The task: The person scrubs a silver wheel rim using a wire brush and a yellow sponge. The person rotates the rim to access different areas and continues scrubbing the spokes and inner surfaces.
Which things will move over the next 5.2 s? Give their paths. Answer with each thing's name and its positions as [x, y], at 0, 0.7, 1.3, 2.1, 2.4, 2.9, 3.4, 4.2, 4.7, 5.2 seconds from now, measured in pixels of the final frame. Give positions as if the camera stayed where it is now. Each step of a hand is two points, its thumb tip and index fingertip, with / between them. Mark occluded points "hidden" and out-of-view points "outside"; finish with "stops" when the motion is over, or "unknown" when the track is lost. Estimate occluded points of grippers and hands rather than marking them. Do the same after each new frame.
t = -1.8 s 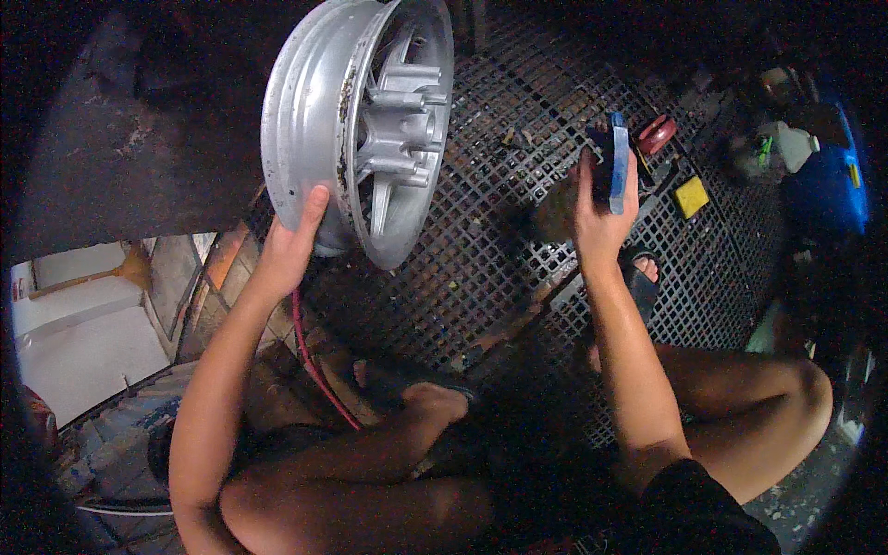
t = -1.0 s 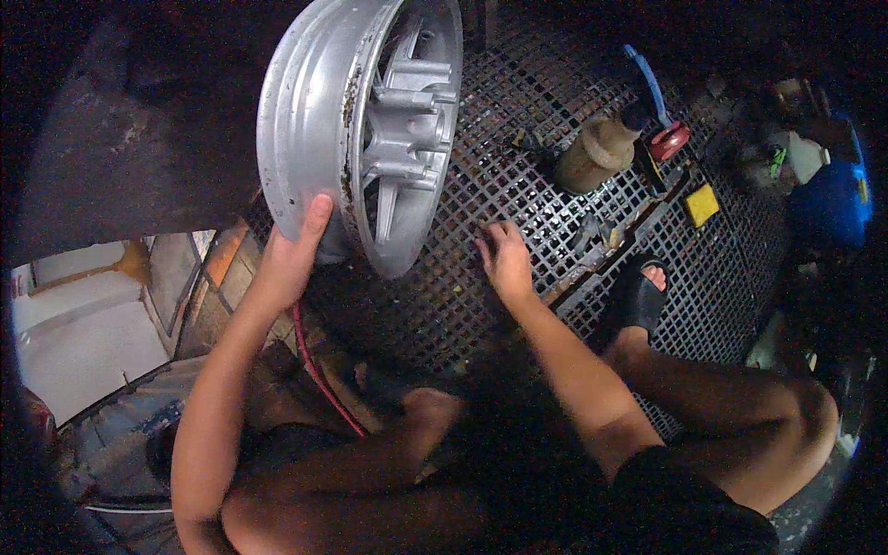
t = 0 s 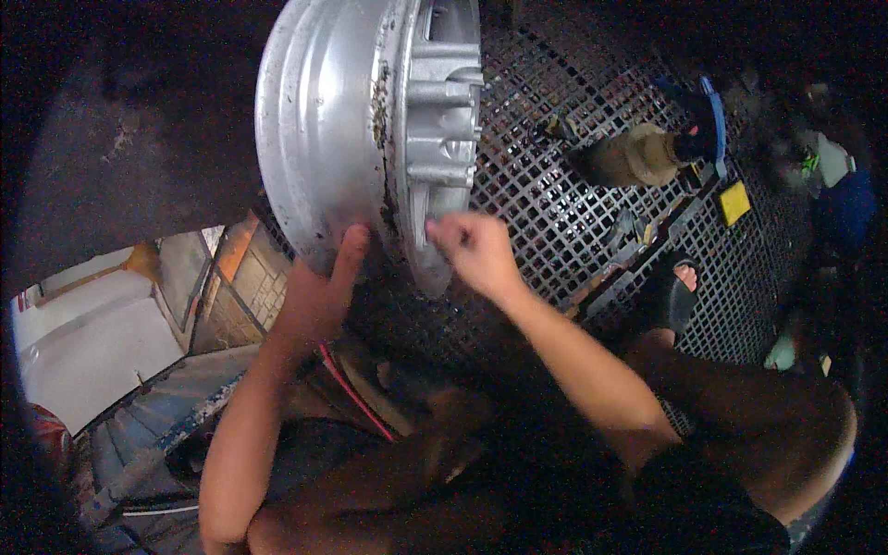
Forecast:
silver wheel rim: [375, 132] [364, 132] [368, 126] [368, 126] [370, 133] [362, 144] [363, 135] [361, 151] stops
small dark abrasive piece: [431, 226] [418, 207] [416, 190] [420, 198] [424, 221] [419, 217] [426, 205] [413, 228] [488, 250] [429, 250]
left hand: [353, 223]/[352, 217] [345, 240]/[345, 225] [344, 235]/[353, 227] [350, 233]/[363, 236] [351, 234]/[357, 242] [340, 242]/[349, 244] [341, 252]/[355, 249] [340, 264]/[347, 259] [328, 261]/[342, 260] [336, 270]/[350, 260]
right hand: [432, 231]/[445, 238] [417, 208]/[431, 213] [418, 196]/[431, 214] [424, 202]/[442, 221] [424, 220]/[442, 235] [422, 217]/[444, 231] [428, 209]/[449, 228] [422, 237]/[433, 245] [488, 251]/[503, 252] [438, 251]/[437, 242]

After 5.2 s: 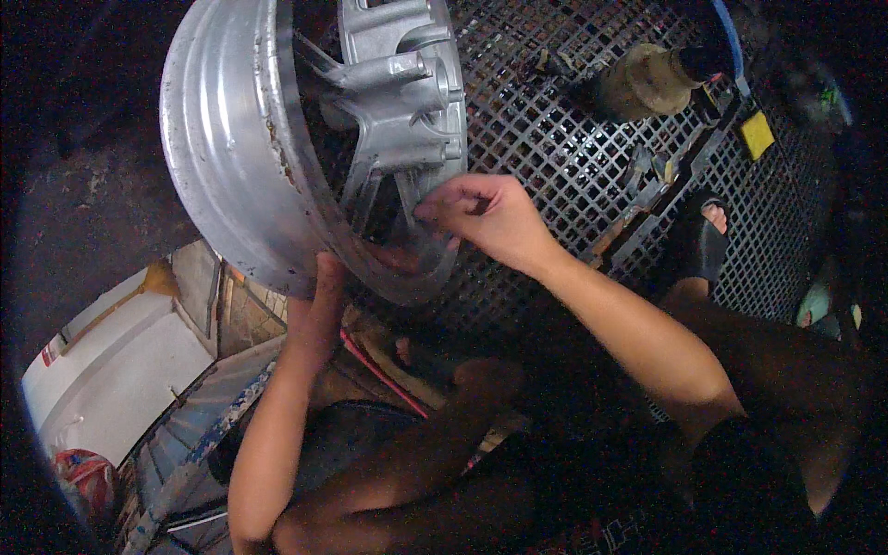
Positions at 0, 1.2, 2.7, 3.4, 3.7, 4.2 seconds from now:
small dark abrasive piece: [420, 216] [407, 198] [423, 190] [425, 191] [424, 199] [454, 203]
left hand: [321, 256]/[340, 240] [316, 249]/[331, 239] [337, 238]/[340, 226] [326, 240]/[339, 241] [314, 221]/[346, 213] [302, 242]/[316, 235]
right hand: [430, 216]/[429, 206] [415, 203]/[440, 201] [417, 189]/[437, 194] [428, 198]/[445, 207] [431, 207]/[448, 209] [455, 202]/[475, 204]

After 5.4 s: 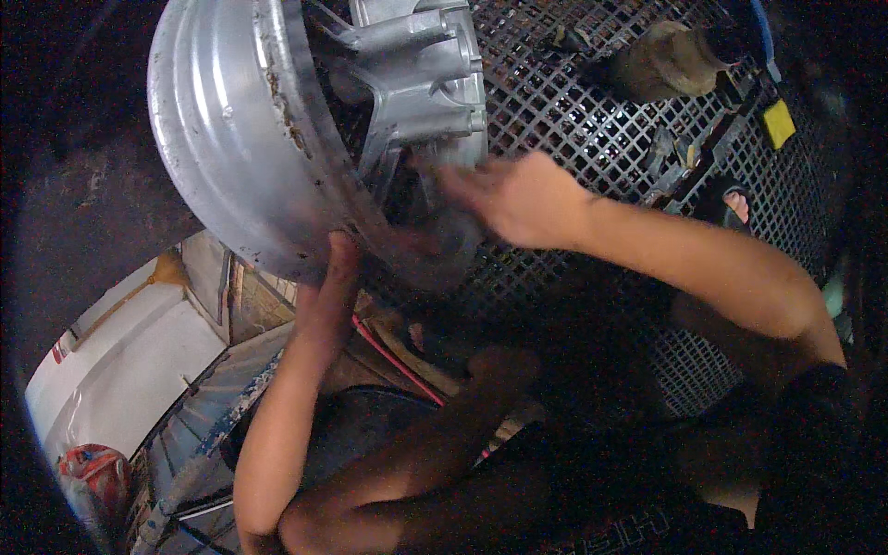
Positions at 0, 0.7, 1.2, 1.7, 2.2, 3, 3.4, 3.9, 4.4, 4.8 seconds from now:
silver wheel rim: [329, 114] [325, 115] [326, 116] [323, 115] [325, 120] [324, 137] [322, 152] [319, 131] [328, 127] [332, 125]
small dark abrasive piece: hidden [492, 153] [434, 180] [432, 168] [426, 181] [466, 174] [454, 205] [430, 178] [443, 194] [441, 182]
left hand: [341, 237]/[349, 228] [326, 244]/[345, 240] [328, 233]/[367, 219] [348, 237]/[359, 225] [338, 261]/[356, 245] [345, 274]/[364, 259] [333, 295]/[343, 266] [319, 257]/[333, 237] [351, 254]/[366, 249] [365, 259]/[372, 244]
right hand: [481, 197]/[445, 165] [493, 141]/[501, 153] [452, 192]/[455, 182] [454, 180]/[458, 174] [449, 190]/[453, 181] [485, 181]/[497, 178] [468, 213]/[470, 196] [440, 189]/[465, 187] [452, 194]/[473, 192] [452, 183]/[470, 180]

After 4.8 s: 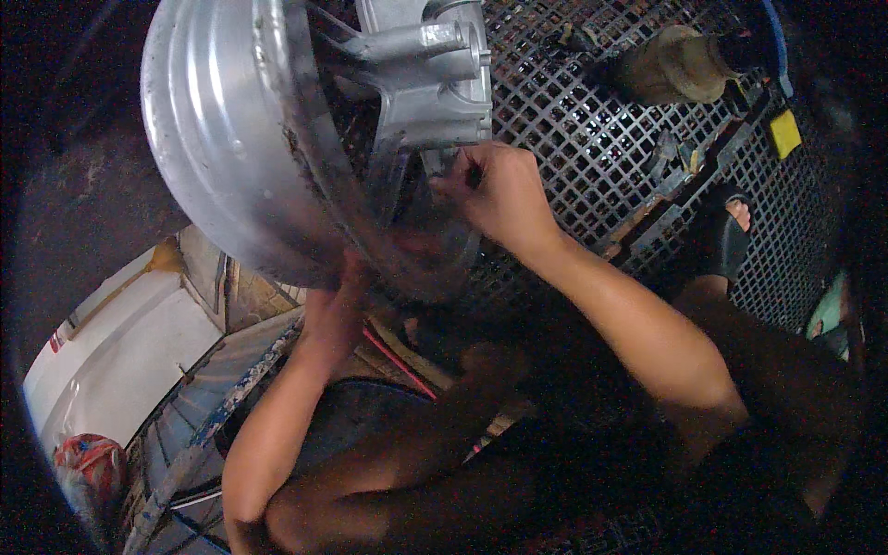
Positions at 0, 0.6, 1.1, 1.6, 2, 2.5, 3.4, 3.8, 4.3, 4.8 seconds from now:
silver wheel rim: [327, 122] [346, 109] [342, 92] [339, 95] [333, 93] [333, 81] [317, 91] [312, 97] [324, 93] [318, 88]
small dark abrasive piece: [436, 182] [420, 202] [399, 228] [390, 175] hidden hidden hidden hidden hidden hidden
left hand: [358, 258]/[366, 242] [358, 254]/[360, 227] [371, 254]/[365, 225] [371, 259]/[357, 233] [356, 252]/[346, 230] [345, 237]/[344, 234] [338, 279]/[345, 249] [333, 300]/[348, 261] [352, 299]/[350, 267] [349, 294]/[353, 262]
right hand: [447, 184]/[466, 181] [471, 214]/[461, 169] [438, 243]/[436, 212] [412, 186]/[405, 168] [423, 173]/[402, 161] [404, 203]/[375, 188] [410, 199]/[385, 188] [415, 187]/[398, 166] [429, 184]/[412, 168] [416, 192]/[407, 164]

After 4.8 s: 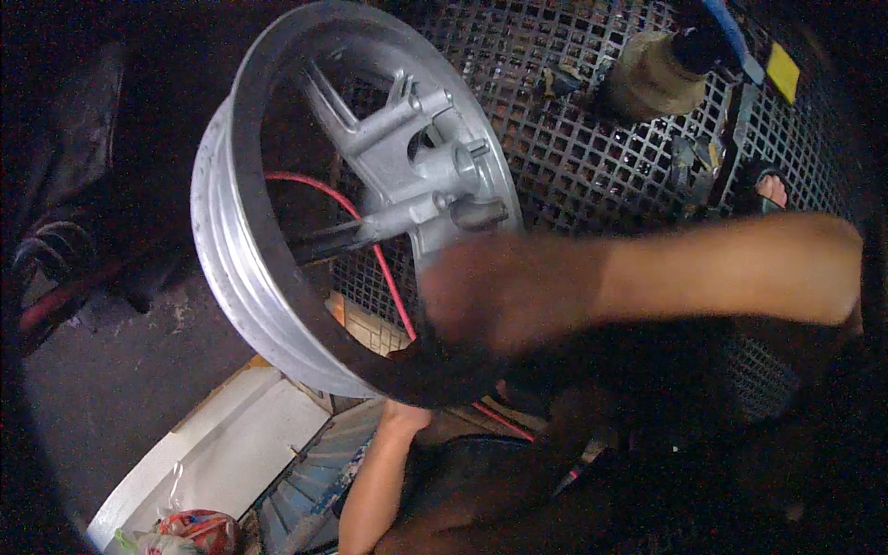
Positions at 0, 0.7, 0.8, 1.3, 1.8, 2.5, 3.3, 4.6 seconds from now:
silver wheel rim: [361, 203] [357, 206] [356, 216] [380, 204] [374, 206] [360, 202] [362, 211] [357, 221]
left hand: [437, 374]/[435, 346] [436, 376]/[429, 341] [427, 380]/[423, 343] [418, 296]/[437, 288] [222, 337]/[281, 296] [267, 298]/[272, 283] [267, 293]/[276, 273] [268, 317]/[267, 293]
right hand: [461, 308]/[448, 285] [473, 319]/[464, 306] [495, 282]/[482, 266] [549, 227]/[535, 212] [488, 263]/[481, 256] [473, 302]/[455, 288] [463, 321]/[451, 305] [447, 321]/[443, 293]

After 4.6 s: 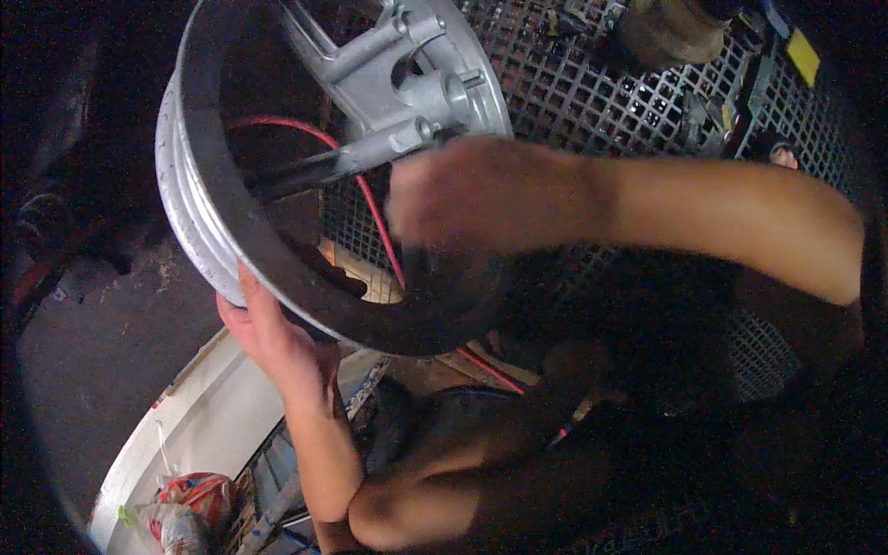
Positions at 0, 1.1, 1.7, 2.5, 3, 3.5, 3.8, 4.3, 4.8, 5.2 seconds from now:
left hand: [242, 263]/[244, 239] [241, 262]/[245, 241] [254, 248]/[256, 230] [246, 253]/[250, 226] [246, 251]/[248, 220] [242, 250]/[245, 224] [244, 256]/[251, 232] [246, 250]/[252, 223] stops
right hand: [433, 263]/[430, 234] [435, 287]/[433, 262] [465, 260]/[449, 247] [452, 229]/[440, 218] [456, 237]/[443, 227] [512, 270]/[474, 257] [492, 277]/[448, 262] [473, 213]/[443, 189] [444, 237]/[433, 226] [441, 239]/[432, 228]

